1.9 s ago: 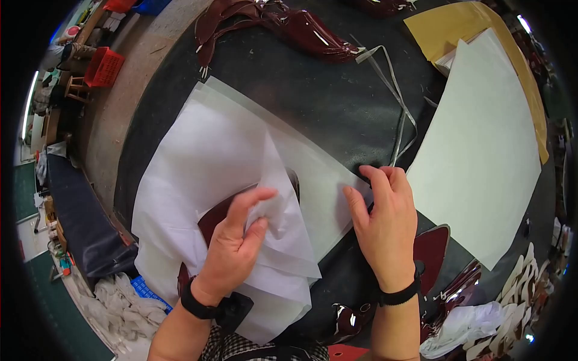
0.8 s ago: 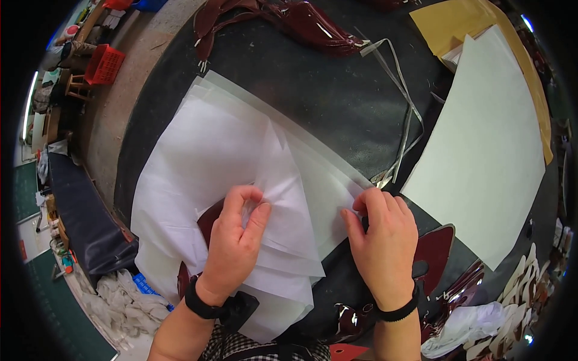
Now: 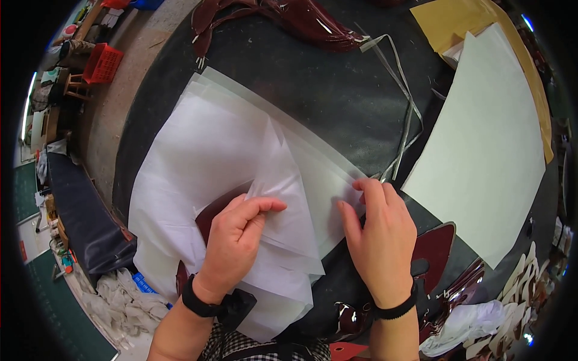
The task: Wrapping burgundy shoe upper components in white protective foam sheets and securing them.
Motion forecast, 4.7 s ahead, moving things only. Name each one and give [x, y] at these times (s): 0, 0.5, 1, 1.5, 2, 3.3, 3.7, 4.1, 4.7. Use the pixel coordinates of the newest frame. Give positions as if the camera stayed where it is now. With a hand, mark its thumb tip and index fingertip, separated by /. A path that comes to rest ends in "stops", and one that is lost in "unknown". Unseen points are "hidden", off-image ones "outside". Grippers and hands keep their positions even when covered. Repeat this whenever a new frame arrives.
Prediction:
layered stack of translucent white sheets: [239, 188] [239, 188] [242, 186] [239, 185] [240, 185] [232, 254] stops
white protective foam sheet: [483, 149] [483, 149] [483, 149] [483, 149] [483, 149] [483, 149] [483, 149] [483, 149] [500, 169]
left hand: [261, 215]/[278, 206] [263, 216]/[279, 208] [281, 218]/[272, 221] [268, 207]/[265, 215] [267, 206]/[266, 215] [277, 246]/[276, 162] [269, 257]/[270, 222] [264, 267]/[271, 247] [200, 285]/[197, 271]
right hand: [346, 209]/[360, 197] [333, 213]/[344, 193] [335, 212]/[341, 193] [343, 190]/[355, 184] [328, 206]/[338, 195] [304, 349]/[289, 327] [346, 273]/[351, 249] [499, 279]/[495, 284] [440, 185]/[442, 173]

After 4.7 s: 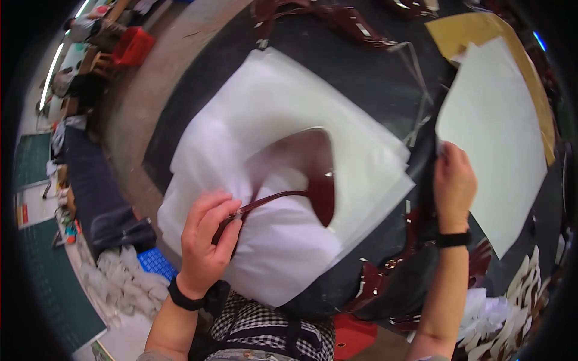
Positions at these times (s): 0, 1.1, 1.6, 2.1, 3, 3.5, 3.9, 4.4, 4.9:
white protective foam sheet: [492, 140] [508, 143] [520, 145] [496, 135] [517, 151] [487, 142] [473, 141] [468, 139] [438, 131]
bunch of white foam sheets: [492, 140] [507, 143] [520, 145] [496, 135] [517, 151] [490, 142] [482, 143] [479, 141] [492, 146]
left hand: [232, 224]/[234, 205] [261, 268]/[262, 242] [296, 271]/[305, 250] [288, 267]/[294, 250] [328, 281]/[339, 263] [400, 211]/[390, 184] [391, 178]/[385, 180] [392, 192]/[388, 192] [403, 186]/[399, 166]
right hand: [445, 155]/[446, 146] [465, 162]/[463, 160] [435, 321]/[430, 313] [435, 149]/[438, 144] [457, 178]/[462, 182] [411, 213]/[417, 215] [406, 222]/[413, 225] [399, 210]/[402, 214] [426, 200]/[427, 201]

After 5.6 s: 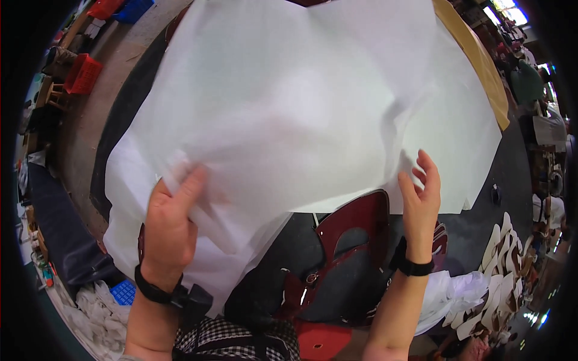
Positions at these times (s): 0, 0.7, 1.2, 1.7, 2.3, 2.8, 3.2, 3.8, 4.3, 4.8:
white protective foam sheet: [284, 113] [209, 132] [204, 198] [231, 238] [149, 186] [224, 205] [190, 205] [192, 203] [185, 204] [185, 204]
burgundy shoe upper with strap: [332, 257] [332, 257] [332, 257] [332, 257] [332, 257] [332, 257] [332, 257] [332, 257] [337, 260] [191, 338]
left hand: [197, 170]/[210, 161] [140, 218]/[153, 213] [162, 310]/[165, 298] [142, 307]/[134, 285] [142, 306]/[140, 290] [122, 282]/[128, 274] [163, 286]/[155, 257] [179, 272]/[165, 232] [175, 272]/[158, 235] [166, 293]/[152, 264]
right hand: [401, 176]/[419, 154] [343, 240]/[359, 205] [231, 262]/[249, 226] [160, 327]/[167, 309] [103, 271]/[83, 238] [219, 271]/[228, 259] [213, 270]/[223, 252] [251, 225]/[270, 211] [319, 268]/[332, 270] outside/[222, 332]

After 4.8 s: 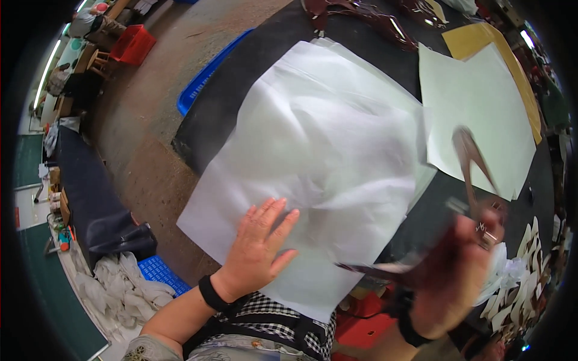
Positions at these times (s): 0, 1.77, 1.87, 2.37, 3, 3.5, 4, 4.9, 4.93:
white protective foam sheet: [477, 117] [477, 117] [477, 117] [477, 117] [494, 116] [524, 147] [524, 147] [483, 143] [483, 143]
bunch of white foam sheets: [477, 117] [477, 117] [477, 117] [477, 117] [494, 116] [524, 147] [524, 147] [490, 143] [491, 143]
burgundy shoe upper with strap: [465, 226] [341, 160] [345, 158] [345, 159] [350, 162] stops
left hand: [291, 253]/[296, 213] [306, 228]/[321, 184] [307, 228]/[324, 187] [307, 228]/[325, 187] [303, 235]/[313, 185] [365, 273]/[383, 246] [365, 269]/[378, 249] [422, 195]/[412, 194] [423, 195]/[412, 192]
right hand: [470, 249]/[486, 205] [360, 193]/[368, 168] [371, 172]/[379, 147] [364, 155]/[372, 129] [440, 163]/[442, 162] [458, 238]/[469, 199] outside [431, 208]/[437, 209] [431, 208]/[437, 210]

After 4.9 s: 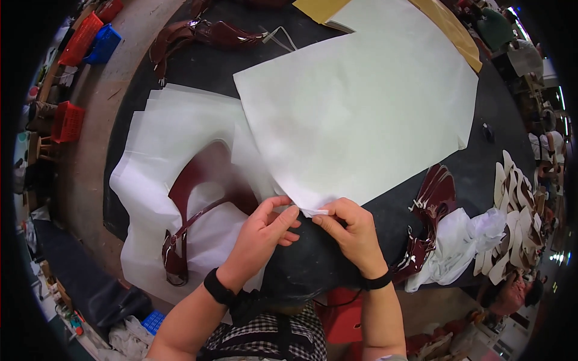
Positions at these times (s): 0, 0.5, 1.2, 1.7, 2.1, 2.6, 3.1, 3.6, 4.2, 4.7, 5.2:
layered stack of translucent white sheets: [194, 104] [194, 104] [194, 104] hidden hidden hidden hidden hidden hidden [131, 202] [111, 183]
white protective foam sheet: [352, 117] [351, 119] [310, 133] [200, 158] [154, 197] [184, 221] [187, 221] [209, 205] [162, 219] [163, 212] [167, 207]
bunch of white foam sheets: [352, 117] [360, 118] [385, 119] [362, 130] stops
left hand: [294, 211]/[293, 206] [310, 211]/[311, 202] [324, 213]/[318, 179] [132, 237]/[115, 178] [210, 297]/[209, 285] [222, 326]/[226, 312] [190, 307]/[195, 296] [179, 304]/[183, 295] [145, 283]/[148, 277] [141, 238]/[148, 233] [121, 229]/[121, 219]
right hand: [316, 219]/[328, 217] [345, 207]/[350, 210] [294, 239]/[295, 215] [383, 159]/[387, 140] [399, 181]/[366, 130] [277, 165]/[302, 149] [295, 156]/[302, 155] [289, 153]/[304, 132] [176, 261]/[168, 234] [174, 260]/[166, 235] [172, 252]/[165, 231]

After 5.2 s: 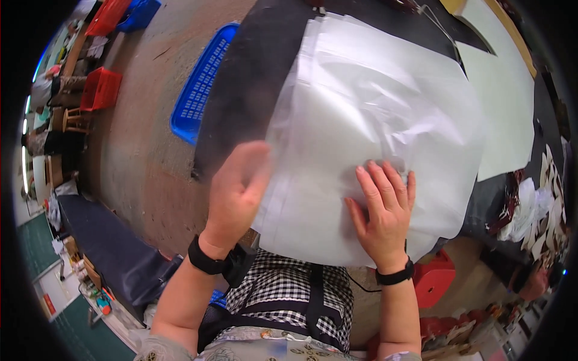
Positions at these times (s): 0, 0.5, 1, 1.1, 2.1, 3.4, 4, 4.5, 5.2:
layered stack of translucent white sheets: [284, 117] [284, 117] [284, 117] [302, 109] [365, 142] [418, 205] [408, 206] [404, 205] [374, 240]
white protective foam sheet: [370, 140] [401, 141] [401, 141] [401, 141] [413, 150] [423, 145] [404, 125] [404, 125] [399, 184]
left hand: [271, 172]/[274, 157] [369, 183]/[401, 164] [275, 155]/[272, 145] [282, 161]/[276, 150] [281, 216]/[334, 204] [323, 192]/[334, 192] [337, 188]/[388, 191] [345, 170]/[362, 179] [365, 193]/[373, 194]
right hand: [355, 199]/[364, 169] [391, 210]/[410, 181] [349, 209]/[360, 178] [342, 205]/[354, 174] [363, 192]/[381, 163] [416, 194]/[434, 178] [407, 175]/[401, 160] [406, 184]/[409, 169] [343, 243]/[368, 255]

